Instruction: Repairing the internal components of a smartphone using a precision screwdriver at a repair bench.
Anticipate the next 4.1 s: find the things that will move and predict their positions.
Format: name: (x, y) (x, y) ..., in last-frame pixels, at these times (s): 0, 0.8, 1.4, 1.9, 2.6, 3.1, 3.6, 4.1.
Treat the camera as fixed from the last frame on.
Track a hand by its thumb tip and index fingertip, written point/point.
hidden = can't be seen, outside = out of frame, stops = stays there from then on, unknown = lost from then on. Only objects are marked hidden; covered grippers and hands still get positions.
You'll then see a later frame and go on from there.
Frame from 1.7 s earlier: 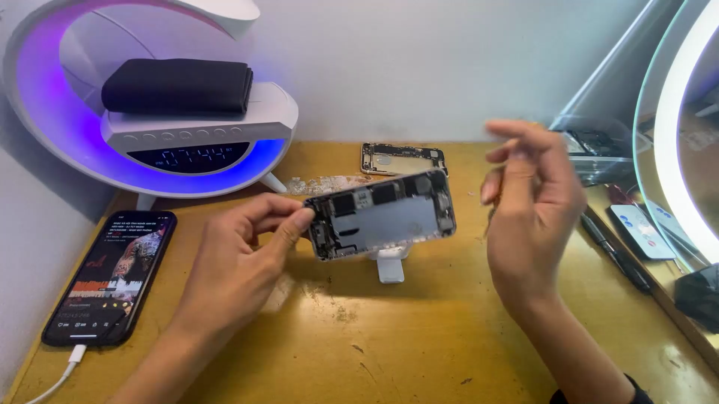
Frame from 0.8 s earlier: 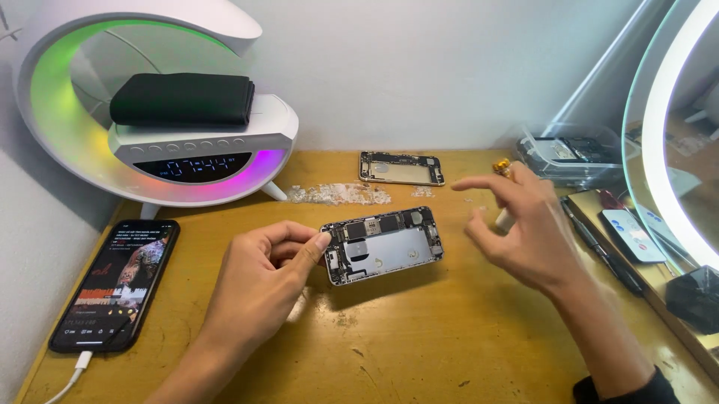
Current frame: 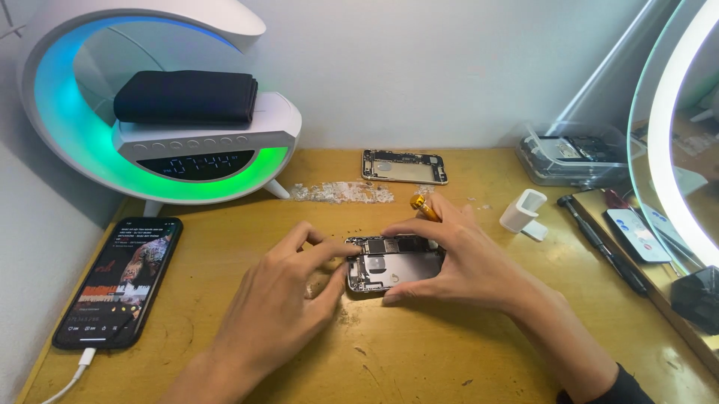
gold precision screwdriver: (428, 211) (525, 164) (348, 260) (374, 240) (386, 234) (387, 236) (379, 246) (372, 255)
left hand: (344, 271)/(357, 256) (332, 276)/(353, 265) (306, 261)/(328, 260) (316, 281)/(328, 273) (345, 281)/(343, 277) (345, 279)/(341, 279) (324, 278)/(342, 275) (324, 280)/(341, 278)
right hand: (387, 303)/(379, 239) (515, 168)/(534, 106) (334, 278)/(348, 215) (355, 254)/(382, 198) (367, 243)/(396, 193) (369, 242)/(398, 191) (363, 259)/(390, 198) (356, 269)/(373, 213)

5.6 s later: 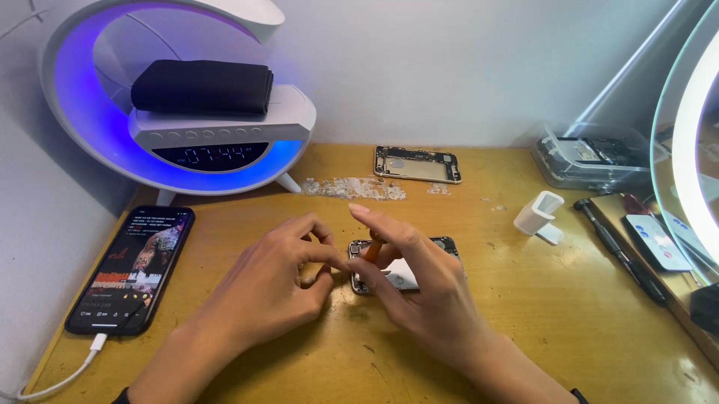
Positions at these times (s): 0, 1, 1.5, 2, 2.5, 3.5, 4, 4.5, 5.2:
gold precision screwdriver: (372, 251) (386, 243) (399, 234) (397, 235) (400, 236) (395, 241) (386, 247) (385, 249) (375, 245)
left hand: (328, 274)/(348, 278) (321, 270)/(351, 266) (349, 274)/(353, 268) (355, 275)/(354, 270) (353, 276)/(354, 269) (348, 273)/(352, 268) (345, 272)/(353, 270) (345, 273)/(355, 269) (337, 270)/(351, 277)
right hand: (355, 266)/(360, 215) (363, 262)/(394, 213) (383, 241)/(415, 199) (380, 243)/(412, 200) (382, 244)/(414, 201) (377, 253)/(402, 201) (372, 257)/(388, 214) (368, 258)/(382, 215) (360, 258)/(373, 209)

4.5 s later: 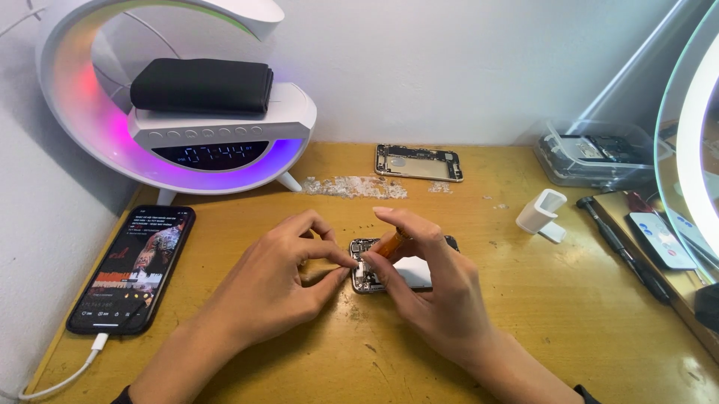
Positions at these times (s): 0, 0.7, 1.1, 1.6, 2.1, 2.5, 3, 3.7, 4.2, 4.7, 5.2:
gold precision screwdriver: (386, 248) (377, 244) (377, 248) (370, 254) (370, 255) (394, 237) (397, 235) (397, 236) (393, 239) stops
left hand: (346, 272)/(356, 269) (339, 269)/(352, 276) (322, 267)/(354, 275) (317, 268)/(354, 268) (316, 267)/(352, 269) (342, 274)/(357, 268) (356, 279)/(354, 274) stops
right hand: (370, 258)/(383, 214) (361, 257)/(375, 208) (362, 254)/(367, 208) (355, 267)/(373, 220) (354, 271)/(368, 227) (372, 250)/(403, 201) (377, 243)/(411, 196) (377, 246)/(409, 197) (373, 250)/(404, 203) stops

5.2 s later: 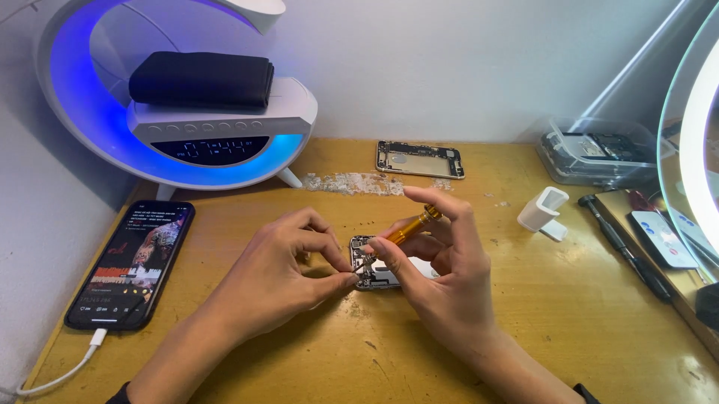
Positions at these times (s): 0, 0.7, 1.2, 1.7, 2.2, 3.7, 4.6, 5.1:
gold precision screwdriver: (395, 238) (400, 236) (405, 233) (406, 232) (402, 234) (377, 249) (383, 247) (394, 242)
right hand: (375, 249)/(407, 195) (380, 241)/(413, 195) (386, 235)/(408, 192) (385, 235)/(409, 191) (379, 239)/(401, 191) (361, 256)/(369, 213) (367, 258)/(380, 200) (377, 256)/(418, 192)

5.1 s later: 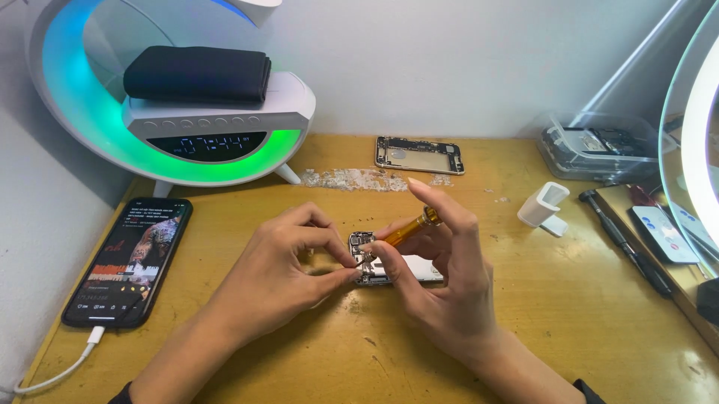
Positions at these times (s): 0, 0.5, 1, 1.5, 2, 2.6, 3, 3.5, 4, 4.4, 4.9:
gold precision screwdriver: (393, 238) (391, 241) (393, 241) (383, 242) (379, 240) (369, 241) (361, 243) (371, 238) (355, 246) (384, 228) (384, 230)
left hand: (359, 273)/(356, 266) (359, 274)/(354, 268) (362, 279)/(356, 264) (330, 274)/(355, 266) (312, 259)/(349, 256) (304, 250)/(333, 249) (307, 248)/(330, 246) (299, 241)/(326, 239) (305, 245)/(327, 244) (343, 271)/(343, 263) (344, 272)/(343, 266)
right hand: (375, 252)/(417, 186) (372, 257)/(408, 197) (374, 254)/(411, 197) (367, 254)/(386, 201) (365, 254)/(377, 199) (351, 250)/(357, 203) (355, 253)/(346, 208) (354, 249)/(379, 198) (342, 261)/(356, 216) (362, 243)/(397, 193) (362, 243)/(399, 194)

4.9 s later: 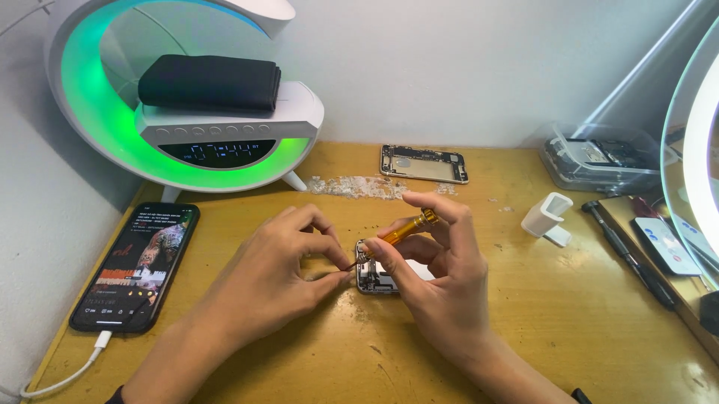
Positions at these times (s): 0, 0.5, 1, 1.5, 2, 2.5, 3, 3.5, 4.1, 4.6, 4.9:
gold precision screwdriver: (392, 237) (391, 240) (388, 241) (390, 240) (391, 242) (390, 243) (372, 247) (367, 246) (369, 248) (384, 236) (374, 231)
left hand: (351, 279)/(349, 272) (350, 281)/(347, 274) (349, 280)/(348, 273) (352, 285)/(351, 266) (362, 290)/(355, 265) (361, 293)/(356, 268) (359, 290)/(365, 277) (361, 292)/(356, 275) (359, 290)/(357, 279) (196, 233)/(150, 248) (165, 265)/(110, 270)
right hand: (370, 250)/(407, 202) (366, 257)/(401, 207) (364, 258)/(398, 209) (369, 253)/(401, 208) (369, 251)/(388, 210) (369, 251)/(385, 211) (347, 260)/(360, 210) (361, 253)/(360, 210) (361, 255)/(361, 209) (370, 247)/(391, 191) (361, 240)/(381, 190)

